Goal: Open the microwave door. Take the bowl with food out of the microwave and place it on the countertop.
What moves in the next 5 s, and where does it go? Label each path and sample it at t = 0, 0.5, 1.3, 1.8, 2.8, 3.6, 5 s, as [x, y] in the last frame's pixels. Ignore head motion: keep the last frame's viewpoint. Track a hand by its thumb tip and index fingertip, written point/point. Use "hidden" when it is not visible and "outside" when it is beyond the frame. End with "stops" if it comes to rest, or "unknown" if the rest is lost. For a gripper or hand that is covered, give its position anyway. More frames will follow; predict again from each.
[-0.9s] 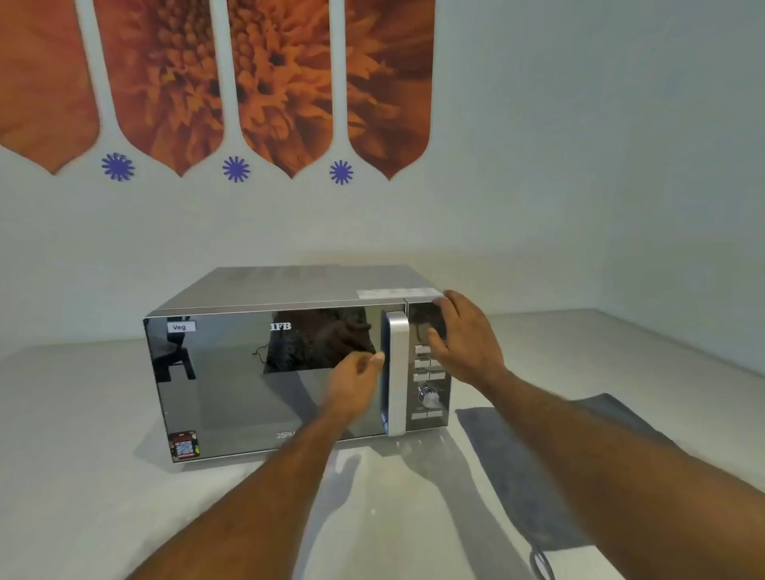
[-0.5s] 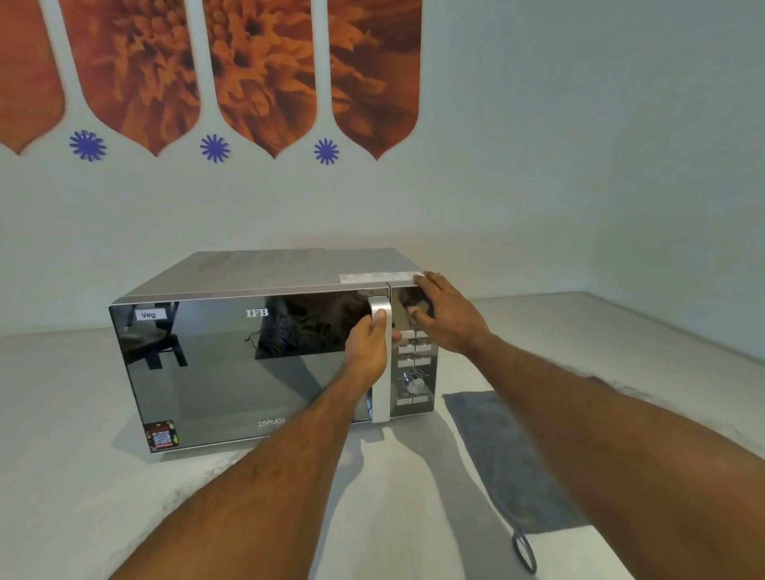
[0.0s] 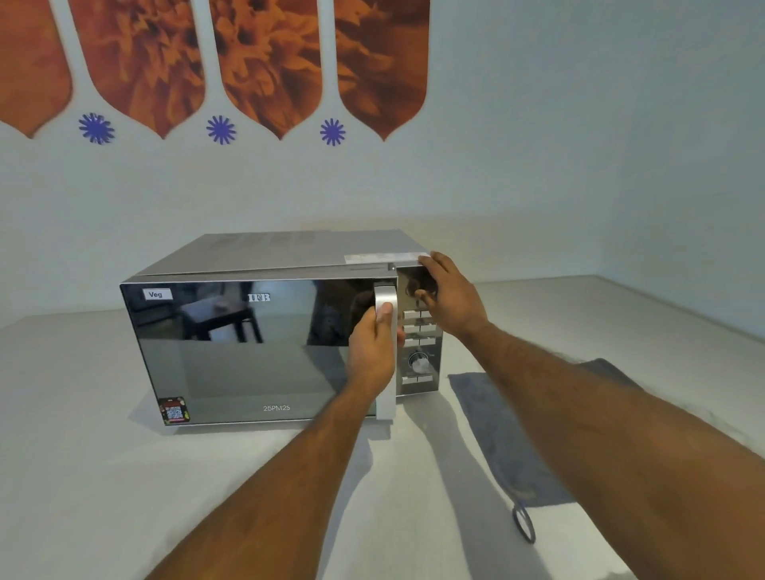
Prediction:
mirrored microwave door with silver handle: [265, 352] [261, 362] [251, 381] [196, 418] [112, 447] stops
glass bowl with orange food: hidden hidden hidden hidden [295, 330] [295, 330] [307, 343]
left hand: [385, 304]/[398, 315] [382, 327]/[382, 327] [373, 503]/[341, 491] [231, 486]/[232, 478] unknown
right hand: [416, 294]/[421, 257] [408, 277]/[396, 269] [366, 320]/[352, 312] [269, 366]/[235, 364] [268, 401]/[260, 382] [337, 377]/[334, 371] [324, 336]/[311, 337]

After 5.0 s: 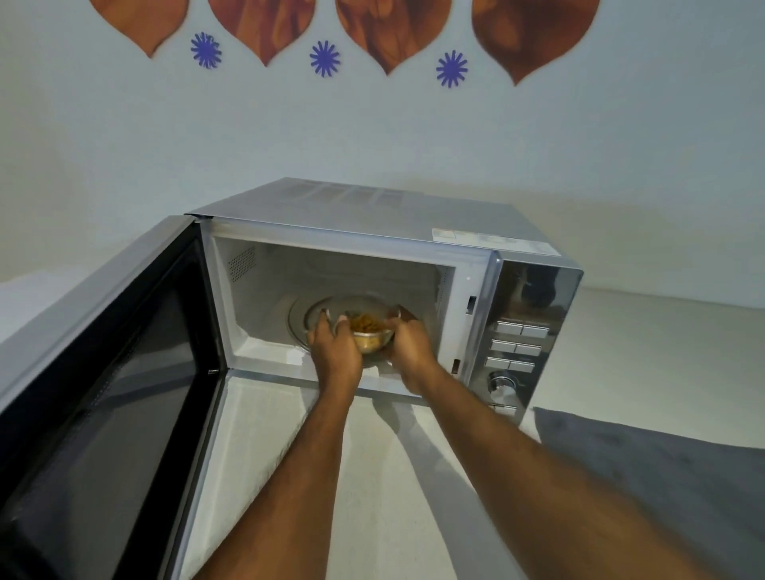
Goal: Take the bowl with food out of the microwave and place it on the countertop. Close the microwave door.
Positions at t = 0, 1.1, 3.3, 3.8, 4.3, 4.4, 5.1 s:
mirrored microwave door with silver handle: [114, 401] [114, 401] [99, 447] [245, 400] [291, 355] [298, 350] [312, 338]
glass bowl with orange food: [365, 331] [612, 528] hidden hidden hidden hidden hidden
left hand: [340, 314]/[331, 309] [555, 488]/[545, 464] unknown
right hand: [388, 324]/[373, 322] [638, 515]/[623, 484] [31, 455]/outside [331, 374]/[286, 334] [489, 297]/[460, 299] [500, 292]/[470, 303] [517, 249]/[523, 236]

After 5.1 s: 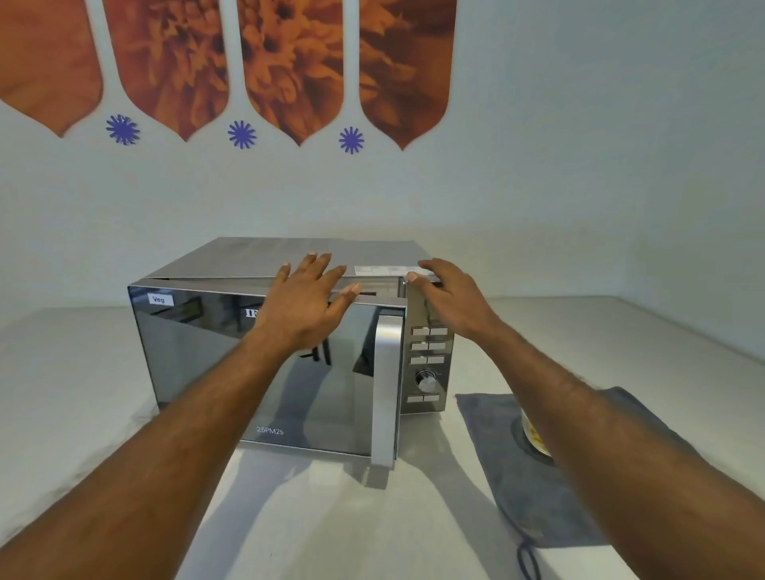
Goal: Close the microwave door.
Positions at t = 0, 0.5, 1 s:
right hand: [410, 273]/[416, 264] [391, 286]/[402, 269] [388, 282]/[405, 270]

